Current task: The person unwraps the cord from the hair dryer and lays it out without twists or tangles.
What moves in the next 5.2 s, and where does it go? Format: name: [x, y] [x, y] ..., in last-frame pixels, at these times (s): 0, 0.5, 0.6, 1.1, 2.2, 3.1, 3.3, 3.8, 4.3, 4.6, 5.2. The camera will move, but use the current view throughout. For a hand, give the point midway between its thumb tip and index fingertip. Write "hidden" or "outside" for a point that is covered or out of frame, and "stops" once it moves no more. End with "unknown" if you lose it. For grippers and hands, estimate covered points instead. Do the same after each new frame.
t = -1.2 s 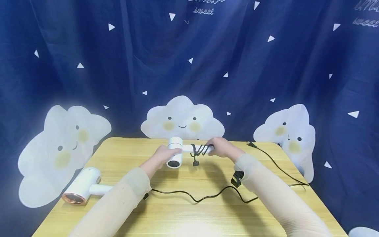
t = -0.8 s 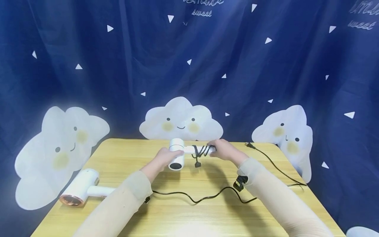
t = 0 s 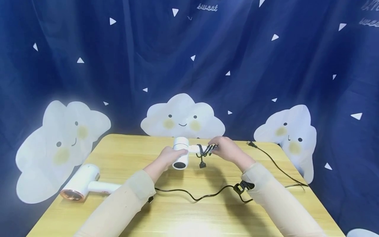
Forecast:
black hair dryer cord: [205, 151] [202, 151] [201, 151] [200, 150] [215, 150] [207, 153] [207, 154] [207, 153] [207, 150] [207, 149] [204, 146]
right hand: [208, 149] [202, 150] [202, 151] [201, 152] [196, 148] [203, 136] [206, 135] [210, 140] [213, 145] [214, 152] [209, 158]

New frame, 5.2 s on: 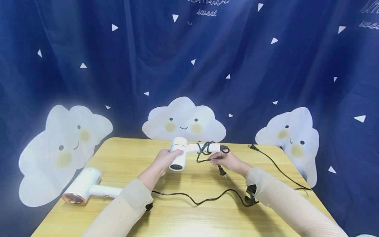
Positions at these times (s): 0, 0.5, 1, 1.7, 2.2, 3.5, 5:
right hand: [209, 162] [209, 166] [206, 169] [207, 155] [211, 138] [218, 134] [216, 156]

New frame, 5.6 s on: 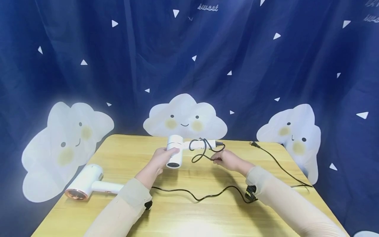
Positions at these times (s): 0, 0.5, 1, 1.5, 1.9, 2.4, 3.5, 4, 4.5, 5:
black hair dryer cord: [203, 150] [202, 151] [199, 149] [198, 145] [197, 141] [199, 140] [201, 149] stops

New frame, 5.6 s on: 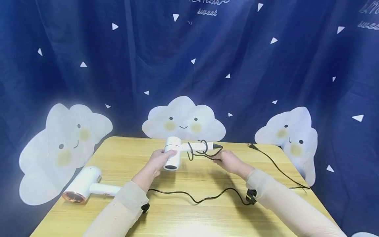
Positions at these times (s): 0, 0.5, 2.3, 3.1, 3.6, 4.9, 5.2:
black hair dryer cord: [200, 152] [199, 152] [189, 141] [191, 141] [192, 143] [204, 152] [203, 152]
left hand: [173, 152] [172, 152] [171, 155] [172, 155] [171, 156] [169, 155] [166, 155]
right hand: [211, 161] [212, 164] [200, 147] [206, 135] [208, 133] [224, 144] [229, 146]

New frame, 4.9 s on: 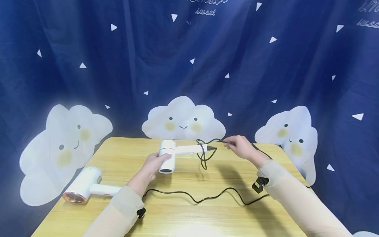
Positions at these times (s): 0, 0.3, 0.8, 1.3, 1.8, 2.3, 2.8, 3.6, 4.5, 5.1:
white hair dryer: [172, 152] [169, 151] [164, 149] [161, 148] stops
black hair dryer cord: [203, 152] [203, 152] [202, 152] [204, 153] [210, 156] [212, 160] stops
left hand: [169, 155] [166, 155] [160, 154] [156, 153] stops
right hand: [224, 144] [228, 146] [234, 148] [240, 150] [247, 153] [251, 158] [253, 163] [253, 168] [253, 167] [250, 166]

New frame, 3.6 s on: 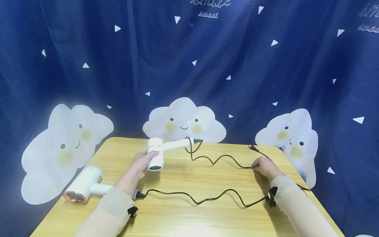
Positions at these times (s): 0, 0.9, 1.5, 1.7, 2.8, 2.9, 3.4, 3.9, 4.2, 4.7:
black hair dryer cord: [215, 162] [216, 161] [216, 161] [216, 161] [215, 162] [215, 162] [204, 158] [200, 158] [197, 154] [197, 153]
right hand: [253, 169] [253, 169] [250, 168] [249, 167] [224, 161] [221, 161] [206, 160] [194, 160] stops

